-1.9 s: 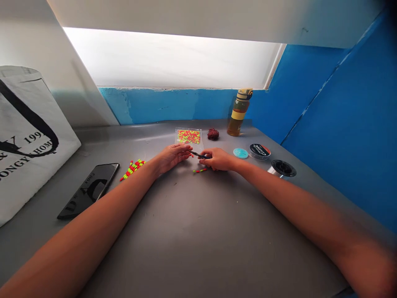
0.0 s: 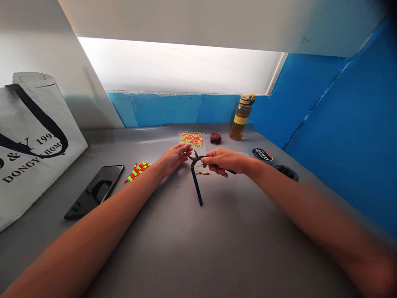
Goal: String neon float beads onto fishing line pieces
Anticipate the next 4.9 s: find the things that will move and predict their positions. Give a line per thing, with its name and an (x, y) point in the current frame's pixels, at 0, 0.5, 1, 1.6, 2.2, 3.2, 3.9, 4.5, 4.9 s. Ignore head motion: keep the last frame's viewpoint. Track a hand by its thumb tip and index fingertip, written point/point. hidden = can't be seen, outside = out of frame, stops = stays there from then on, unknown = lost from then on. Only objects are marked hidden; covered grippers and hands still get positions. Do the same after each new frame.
blue-handled pliers: (197, 162) (188, 178) (196, 172) stops
fishing line strung with neon beads: (203, 173) (198, 163) (196, 161) (196, 163) (196, 163) (197, 167) hidden hidden hidden
left hand: (190, 145)/(190, 146) (189, 139)/(190, 140) (192, 142)/(193, 143) (197, 147)/(196, 150) (201, 161)/(201, 159) (202, 162)/(201, 158) (199, 165)/(203, 158) (200, 166)/(202, 163) (199, 167)/(201, 163)
right hand: (200, 162)/(205, 168) (194, 172)/(209, 181) (198, 161)/(210, 173) (207, 159)/(200, 155) (201, 155)/(201, 151) (199, 160)/(198, 160) (198, 163)/(197, 164) (197, 165)/(197, 166) (197, 166)/(197, 167)

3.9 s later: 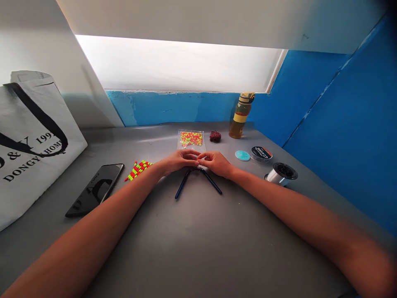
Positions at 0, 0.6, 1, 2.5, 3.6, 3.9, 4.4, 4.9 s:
left hand: (199, 163)/(203, 157) (199, 164)/(202, 161) (199, 165)/(201, 162) (199, 168)/(200, 164) (197, 158)/(197, 157) (197, 158)/(198, 158) (192, 148)/(191, 149) (191, 149)/(191, 148)

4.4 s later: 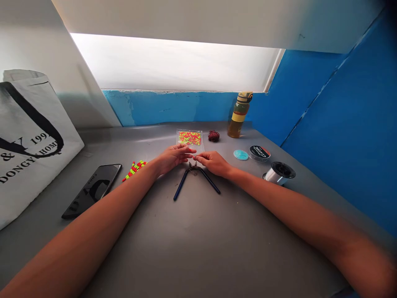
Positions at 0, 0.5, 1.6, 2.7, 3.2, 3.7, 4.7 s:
blue-handled pliers: (194, 169) (194, 169) (196, 156) (210, 145) (206, 153) stops
fishing line strung with neon beads: (194, 161) (195, 162) (206, 171) stops
left hand: (190, 148)/(189, 149) (189, 149)/(189, 148) (191, 152)/(190, 150) (191, 153)/(191, 151) (192, 155)/(192, 153) (192, 155)/(192, 151) (194, 153)/(194, 156)
right hand: (196, 157)/(195, 163) (198, 162)/(200, 167) (201, 157)/(209, 155) (208, 152)/(204, 151) (209, 159)/(204, 156) (203, 159)/(203, 158) (203, 158)/(206, 163)

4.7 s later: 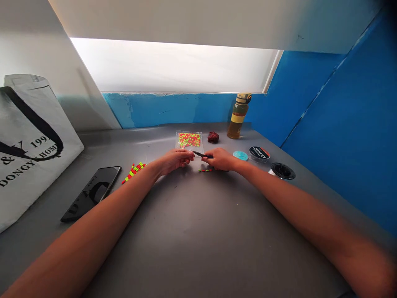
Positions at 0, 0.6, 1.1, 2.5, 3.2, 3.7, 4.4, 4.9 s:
blue-handled pliers: (205, 156) (205, 155) (205, 155) (207, 152) (205, 154) (206, 159) (192, 189) (192, 191)
left hand: (194, 154)/(194, 158) (193, 154)/(194, 157) (194, 154)/(194, 157) (199, 165)/(196, 163) (194, 153)/(194, 154) (196, 159)/(193, 161) (195, 166)/(195, 167) (184, 167)/(196, 167)
right hand: (203, 160)/(206, 164) (202, 159)/(207, 164) (203, 159)/(208, 164) (203, 157)/(210, 161) (202, 159)/(207, 163) (202, 157)/(211, 160) (194, 184)/(206, 188) (191, 187)/(209, 186)

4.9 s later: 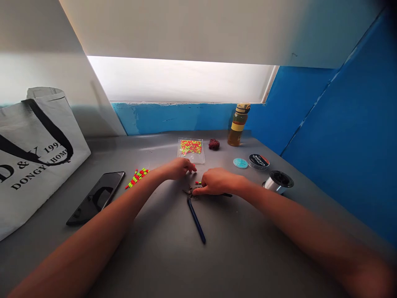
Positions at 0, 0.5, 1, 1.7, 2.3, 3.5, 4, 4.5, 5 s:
left hand: (186, 173)/(198, 173) (185, 167)/(189, 167) (190, 170)/(197, 167) (195, 165)/(195, 161) (201, 171)/(192, 170) unknown
right hand: (193, 193)/(210, 192) (195, 182)/(213, 184) (206, 161)/(201, 160) (205, 156)/(201, 157) (203, 163)/(199, 165) (204, 165)/(202, 166) (203, 166)/(201, 166) (203, 164)/(201, 164) (201, 161)/(201, 163)

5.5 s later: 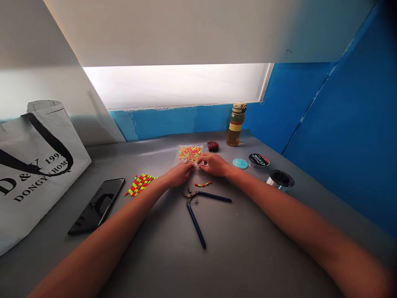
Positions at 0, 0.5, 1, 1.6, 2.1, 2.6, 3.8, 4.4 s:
fishing line strung with neon beads: (203, 185) (203, 185) (203, 185) (203, 185) (203, 185) hidden (226, 179) (214, 174)
right hand: (201, 165)/(199, 166) (201, 161)/(202, 164) (203, 161)/(203, 163) (202, 159)/(203, 161) (202, 159)/(202, 161) (199, 182)/(201, 184) (211, 171)/(212, 172) (200, 163)/(201, 165)

